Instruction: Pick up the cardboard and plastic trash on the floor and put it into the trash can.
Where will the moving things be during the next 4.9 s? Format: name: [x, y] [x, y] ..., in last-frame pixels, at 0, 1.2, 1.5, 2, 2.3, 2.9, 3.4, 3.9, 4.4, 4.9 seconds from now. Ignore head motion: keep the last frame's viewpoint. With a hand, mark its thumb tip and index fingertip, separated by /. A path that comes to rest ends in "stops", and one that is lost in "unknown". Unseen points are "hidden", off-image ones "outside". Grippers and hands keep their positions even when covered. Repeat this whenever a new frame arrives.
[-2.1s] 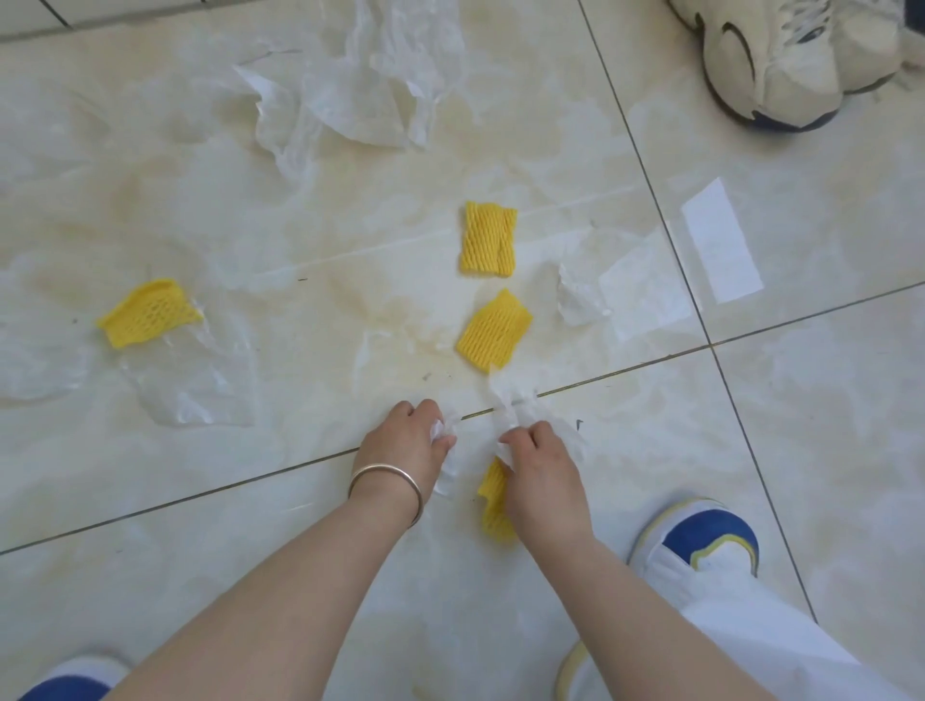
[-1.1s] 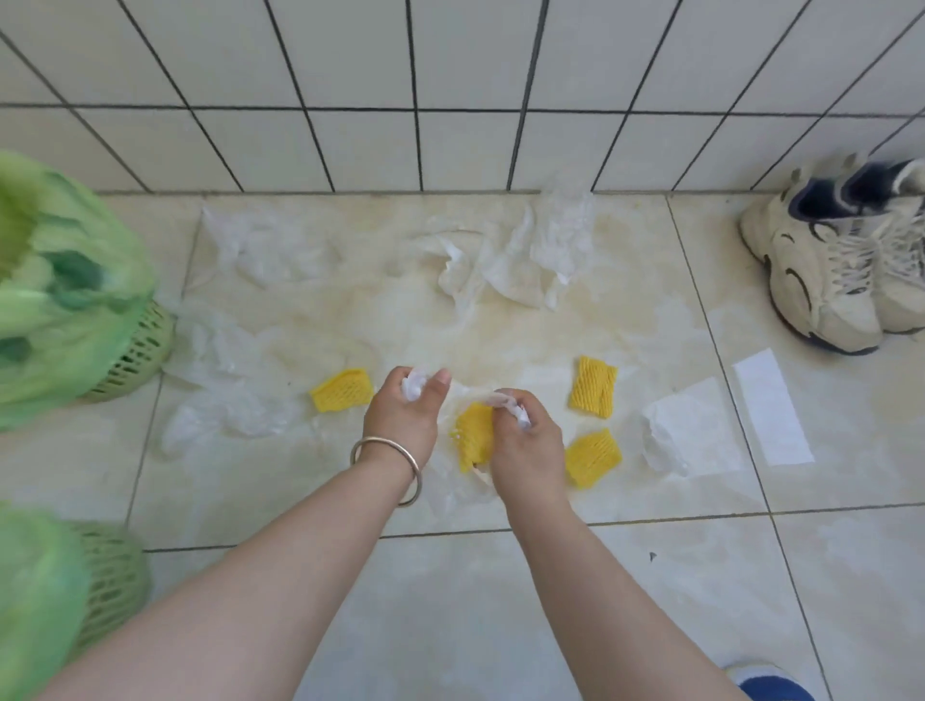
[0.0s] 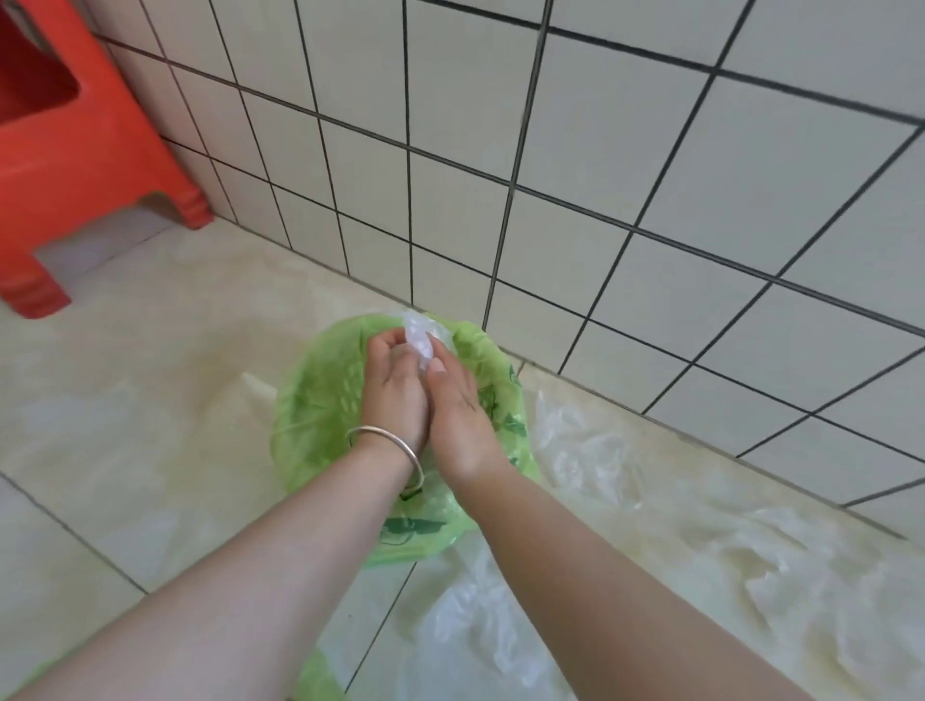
yellow foam fruit net: outside outside outside outside outside outside outside outside outside [513, 669]
left hand: [412, 344]/[418, 330] [662, 546]/[689, 549] outside outside outside outside outside outside outside [505, 679]/[497, 673]
right hand: [432, 359]/[421, 329] [655, 565]/[646, 572] outside outside outside outside outside outside outside outside

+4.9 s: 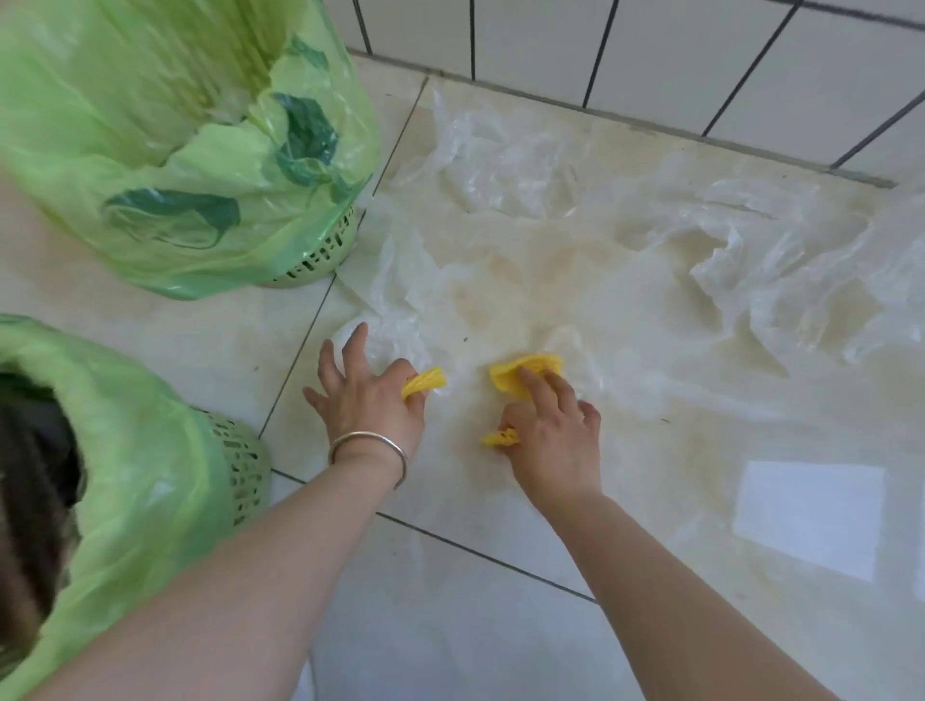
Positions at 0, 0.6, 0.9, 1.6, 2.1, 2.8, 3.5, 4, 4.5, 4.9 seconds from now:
yellow foam fruit net: [422, 383] [456, 382] [461, 285] outside [257, 166] [166, 147] stops
yellow foam fruit net: [500, 438] [498, 390] [508, 290] outside [243, 109] stops
yellow foam fruit net: [523, 373] [506, 379] [511, 290] outside outside [262, 88] stops
crumpled clear plastic wrapper: [387, 347] [444, 362] [377, 274] outside hidden hidden hidden hidden hidden hidden
left hand: [414, 392]/[409, 390] [451, 386]/[442, 371] [472, 293]/[481, 302] outside [238, 142]/[247, 145] outside unknown
right hand: [500, 478]/[506, 455] [508, 395]/[516, 353] [496, 302]/[490, 293] outside outside/[247, 41] outside unknown

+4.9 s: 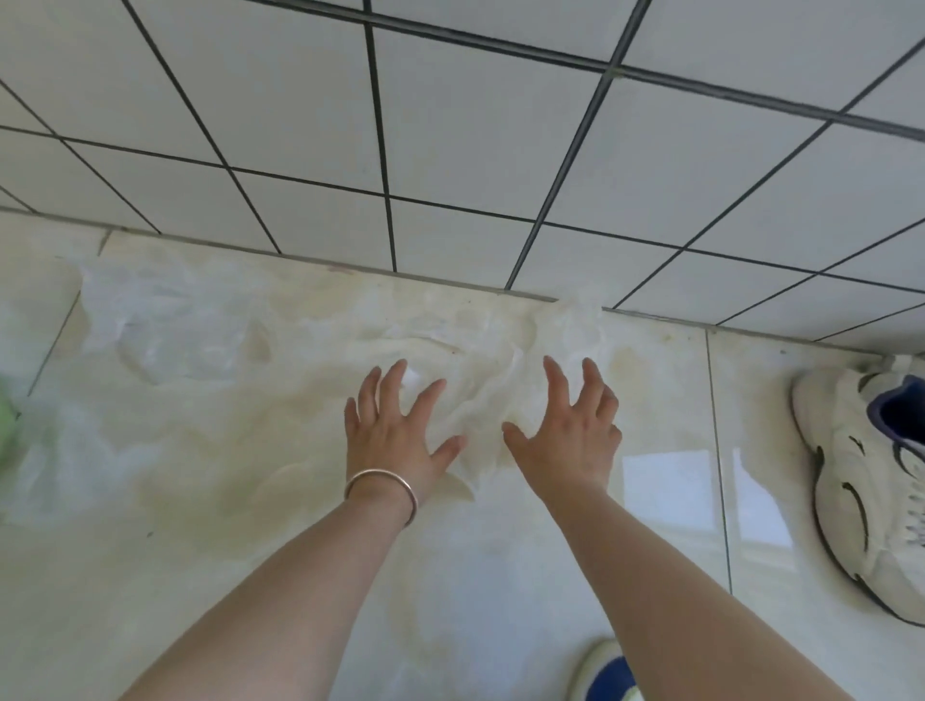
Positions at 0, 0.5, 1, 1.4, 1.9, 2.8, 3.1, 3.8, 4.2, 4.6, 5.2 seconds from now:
crumpled translucent plastic sheet: [448, 397] [443, 401] [438, 431] [402, 401] [314, 414] [292, 407] [161, 405] outside outside outside outside
translucent white plastic bag: [567, 347] [554, 373] [483, 424] [490, 397] [406, 367] [335, 357] [176, 362] outside outside outside outside
left hand: [461, 427]/[438, 371] [467, 446]/[460, 405] [424, 442]/[426, 425] [366, 431]/[377, 411] [280, 444]/[294, 438] [280, 421]/[307, 424] [143, 392]/[184, 436] outside outside outside outside
right hand: [509, 415]/[553, 354] [523, 405]/[539, 374] [507, 423]/[507, 383] [538, 398]/[520, 413] [390, 366]/[440, 322] [358, 389]/[352, 377] [190, 389]/[200, 389] outside outside outside outside

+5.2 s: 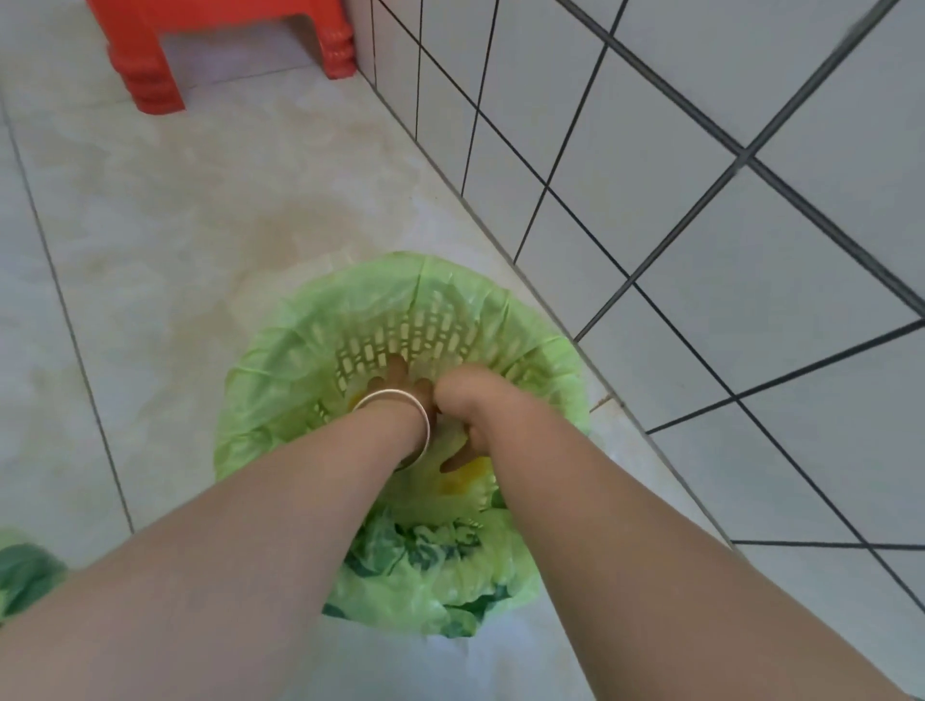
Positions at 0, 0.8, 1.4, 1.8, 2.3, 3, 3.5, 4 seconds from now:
crumpled translucent plastic sheet: [434, 441] [391, 433] stops
translucent white plastic bag: [445, 451] [446, 437] [447, 425] stops
thin translucent plastic wrapper: [457, 570] [457, 570] [457, 570] [457, 570] [527, 611] [572, 517] [591, 566] [635, 655]
crinkled clear plastic bag: [634, 553] [634, 553] [634, 553] [634, 553] [634, 553] [634, 553] [622, 561] [638, 696]
left hand: [427, 409]/[418, 363] [532, 410]/[553, 362] [501, 687]/[483, 609] [509, 621]/[487, 525] [529, 629]/[535, 617] [592, 531]/[568, 518] [590, 570]/[584, 576] outside/[672, 693]
right hand: [434, 401]/[419, 399] [546, 389]/[546, 327] [536, 687]/[530, 648] [526, 647]/[535, 582] [543, 627]/[534, 635] [617, 570]/[667, 531] [626, 589]/[621, 559] outside/[600, 617]

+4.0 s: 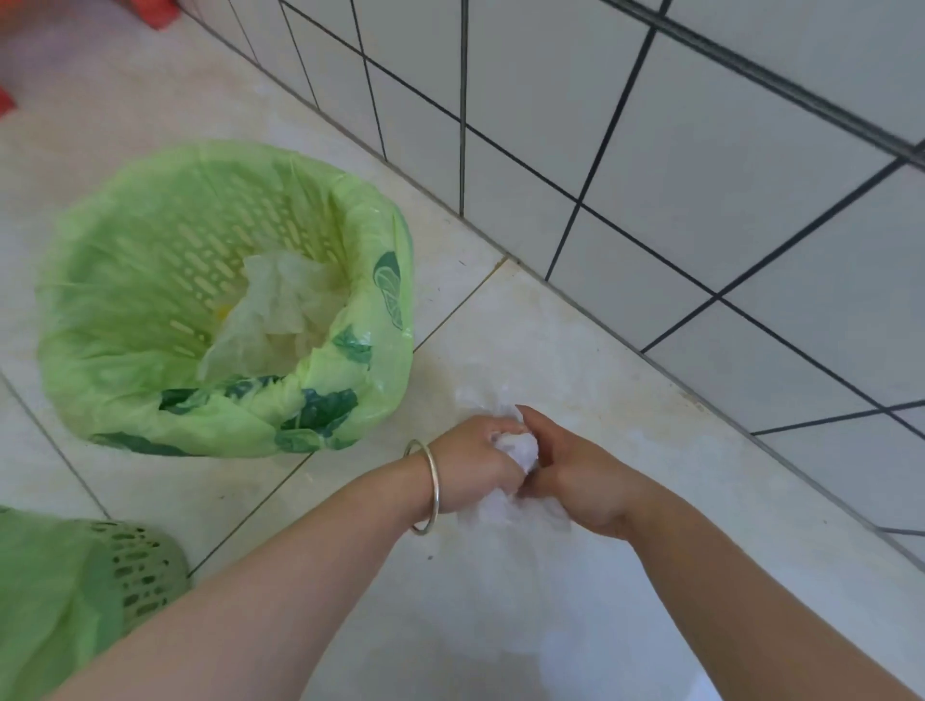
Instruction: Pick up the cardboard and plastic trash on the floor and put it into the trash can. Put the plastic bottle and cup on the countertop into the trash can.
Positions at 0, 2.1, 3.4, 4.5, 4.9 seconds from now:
left hand: [518, 478]/[540, 462] [343, 352]/[320, 327] unknown
right hand: [518, 496]/[473, 423] [291, 319]/[290, 283] unknown

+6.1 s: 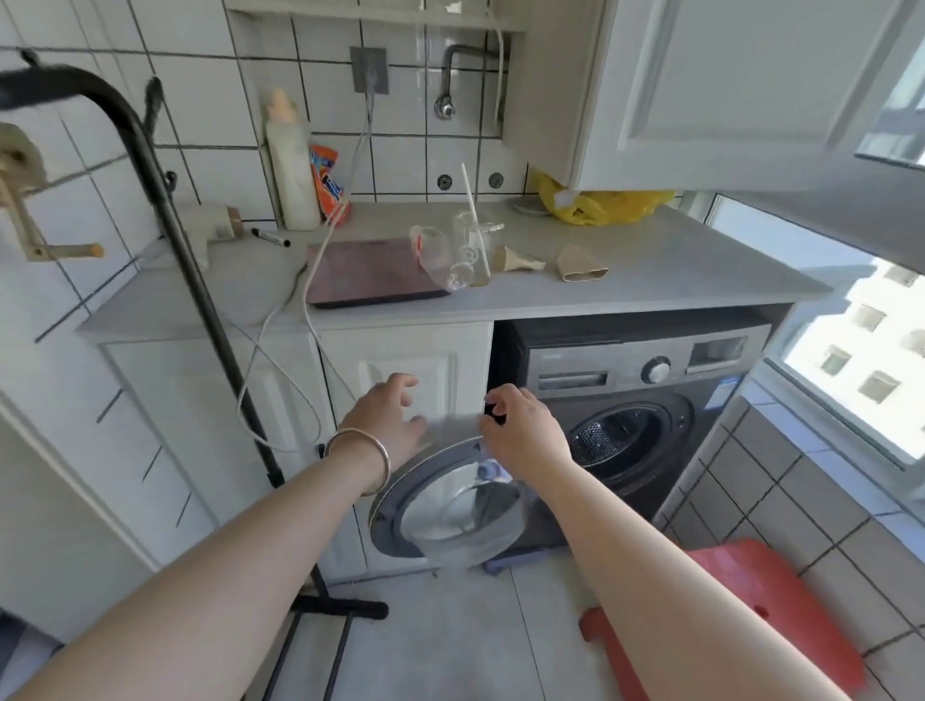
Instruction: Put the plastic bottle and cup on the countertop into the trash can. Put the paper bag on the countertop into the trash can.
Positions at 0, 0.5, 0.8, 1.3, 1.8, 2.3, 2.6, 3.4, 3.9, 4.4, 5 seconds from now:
clear plastic bottle: [441, 257] [441, 257] [440, 261] [453, 250] [578, 289] outside outside hidden outside outside hidden
clear plastic cup with straw: [476, 246] [476, 246] [476, 246] [493, 228] [634, 291] outside outside hidden outside outside hidden
left hand: [420, 415]/[416, 379] [435, 284]/[428, 271] [435, 239]/[409, 241] [458, 212]/[453, 234] [601, 260]/[596, 266] outside outside unknown
right hand: [484, 408]/[487, 391] [497, 292]/[502, 286] [480, 263]/[507, 253] [473, 233]/[504, 217] [596, 293]/[642, 280] outside outside unknown

